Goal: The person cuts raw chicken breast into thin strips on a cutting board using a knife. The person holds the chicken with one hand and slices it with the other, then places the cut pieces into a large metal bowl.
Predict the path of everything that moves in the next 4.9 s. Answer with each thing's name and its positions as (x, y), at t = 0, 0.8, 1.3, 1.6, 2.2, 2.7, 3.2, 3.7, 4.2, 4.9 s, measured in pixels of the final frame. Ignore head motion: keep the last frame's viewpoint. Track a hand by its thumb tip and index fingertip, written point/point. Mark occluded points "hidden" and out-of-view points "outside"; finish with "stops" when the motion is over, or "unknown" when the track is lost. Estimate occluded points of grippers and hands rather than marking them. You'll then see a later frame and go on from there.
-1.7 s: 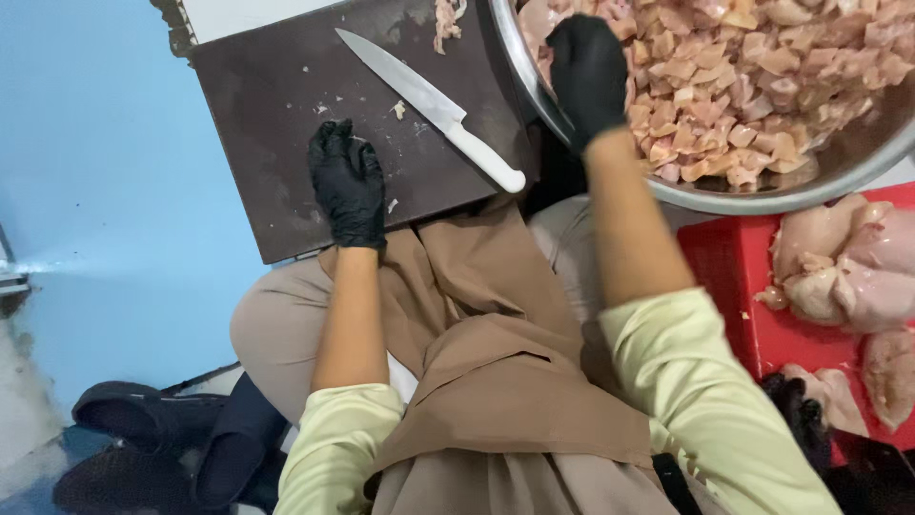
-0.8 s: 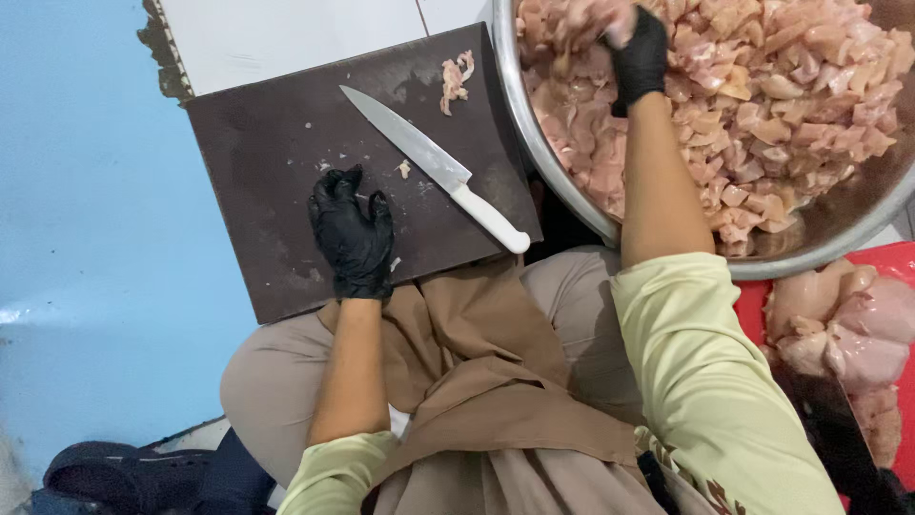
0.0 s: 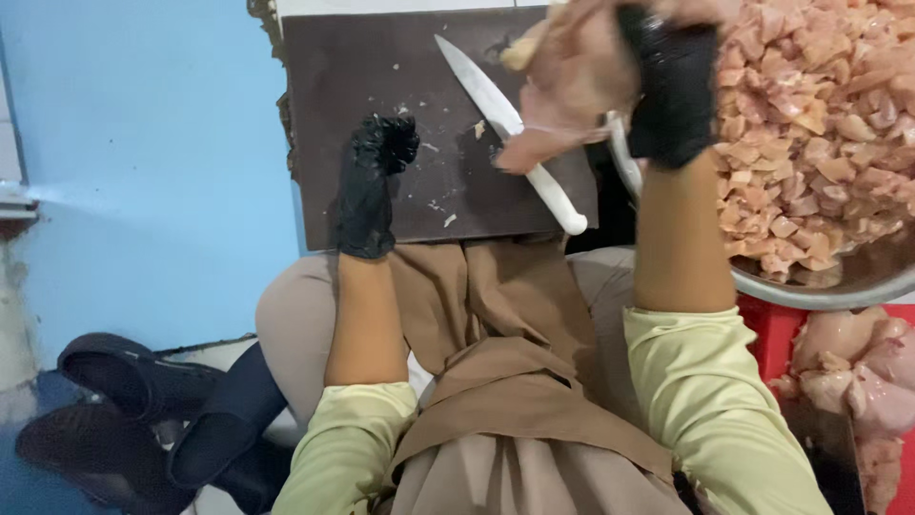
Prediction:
white-handled knife: (508, 126) (508, 126) (508, 126) (498, 126) (478, 147) (533, 113) (444, 183) (435, 162) (446, 199) (481, 241)
raw chicken breast: (575, 79) (418, 156) (412, 157) (419, 156) (417, 152) (431, 150) (436, 146) (444, 137) (442, 155) (443, 141)
left hand: (369, 128)/(406, 130) (376, 136)/(366, 108) (373, 148)/(333, 114) (392, 151)/(356, 110) (387, 135)/(346, 102) (406, 130)/(368, 101) (408, 134)/(383, 107) (415, 141)/(387, 113) (408, 139)/(379, 111) (389, 142)/(363, 119)
right hand: (637, 33)/(636, 8) (477, 137)/(478, 134) (538, 104)/(521, 73) (513, 175)/(516, 144) (486, 179)/(486, 134) (526, 154)/(528, 138) (461, 235)/(477, 233) (454, 207)/(455, 201) (470, 243)/(474, 233) (500, 286)/(517, 280)

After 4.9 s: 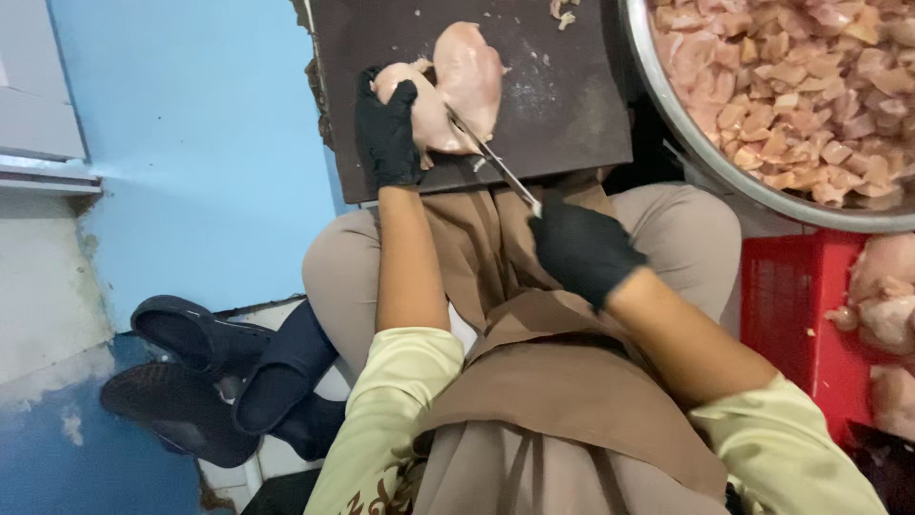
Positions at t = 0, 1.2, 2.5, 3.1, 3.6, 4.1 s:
white-handled knife: (512, 180) (454, 100) (620, 42) (626, 46) (636, 41) (641, 34)
raw chicken breast: (466, 79) (466, 64) (496, 52) (525, 36) (556, 81) (570, 76)
raw chicken breast half: (423, 112) (391, 111) (384, 41) stops
left hand: (410, 84)/(382, 63) (393, 100)/(360, 69) (502, 66)/(487, 26) (504, 71)/(502, 36) (499, 95)/(507, 76) outside
right hand: (533, 223)/(551, 217) (479, 149)/(489, 138) (611, 82)/(597, 94) (614, 80)/(603, 92) (625, 78)/(608, 87) (619, 80)/(612, 84)

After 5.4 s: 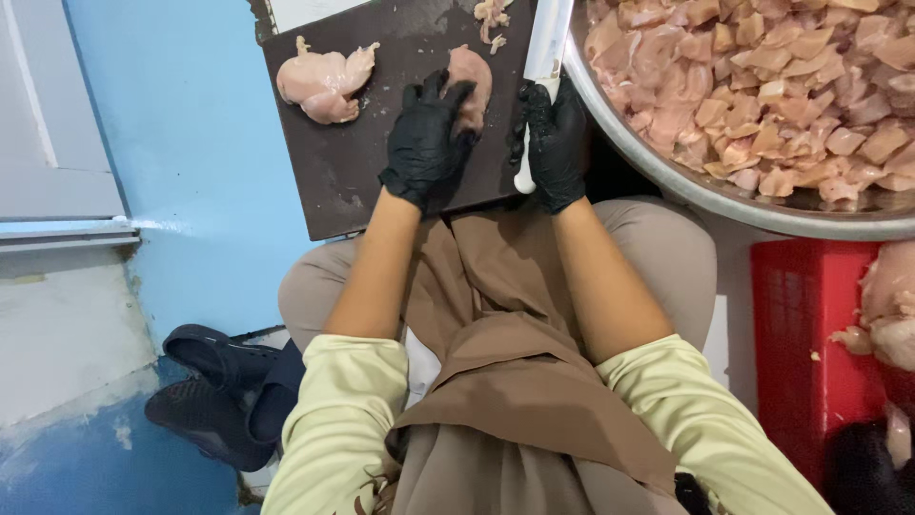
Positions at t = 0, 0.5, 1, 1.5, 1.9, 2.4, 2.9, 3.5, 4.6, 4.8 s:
white-handled knife: (545, 54) (529, 64) (437, 146) (413, 149) (414, 151) (421, 164) (408, 158) (508, 120) (515, 98) (490, 119)
raw chicken breast: (466, 94) (452, 113) (440, 115) (432, 106) (414, 114) (408, 120) (402, 127) (382, 91) (414, 94) (418, 97)
left hand: (468, 133)/(469, 82) (416, 115)/(409, 98) (399, 138)/(389, 122) (392, 127)/(386, 109) (393, 120)/(391, 113) unknown
right hand: (533, 86)/(527, 85) (515, 101)/(514, 102) (454, 195)/(464, 186) (428, 216)/(438, 189) (420, 194)/(436, 174) (432, 208)/(445, 186) (437, 211)/(446, 199) (536, 166)/(528, 167) (531, 139)/(522, 139) (505, 166)/(500, 158)

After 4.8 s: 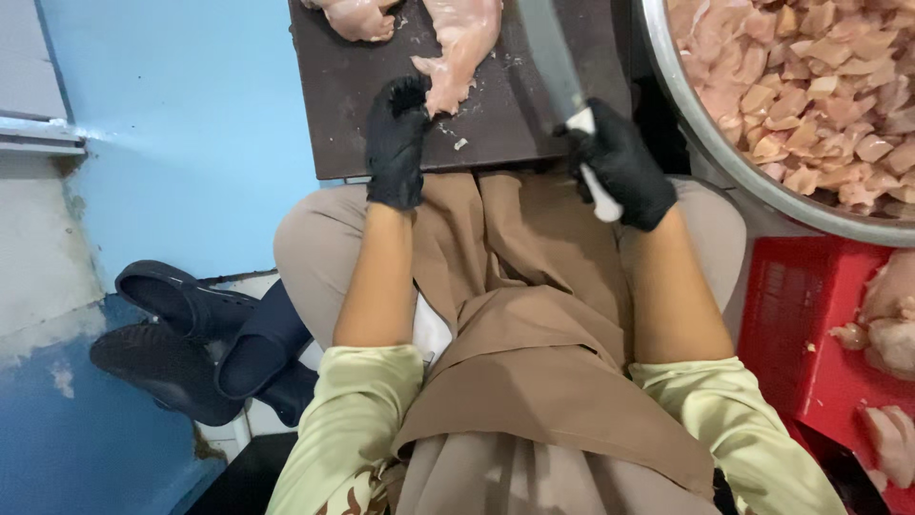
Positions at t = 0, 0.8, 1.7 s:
white-handled knife: (560, 79) (468, 112) (448, 122)
left hand: (425, 98)/(415, 72) (393, 95)/(382, 72) (415, 97)/(407, 78)
right hand: (569, 135)/(561, 125) (504, 178)/(494, 121) (499, 198)/(471, 138)

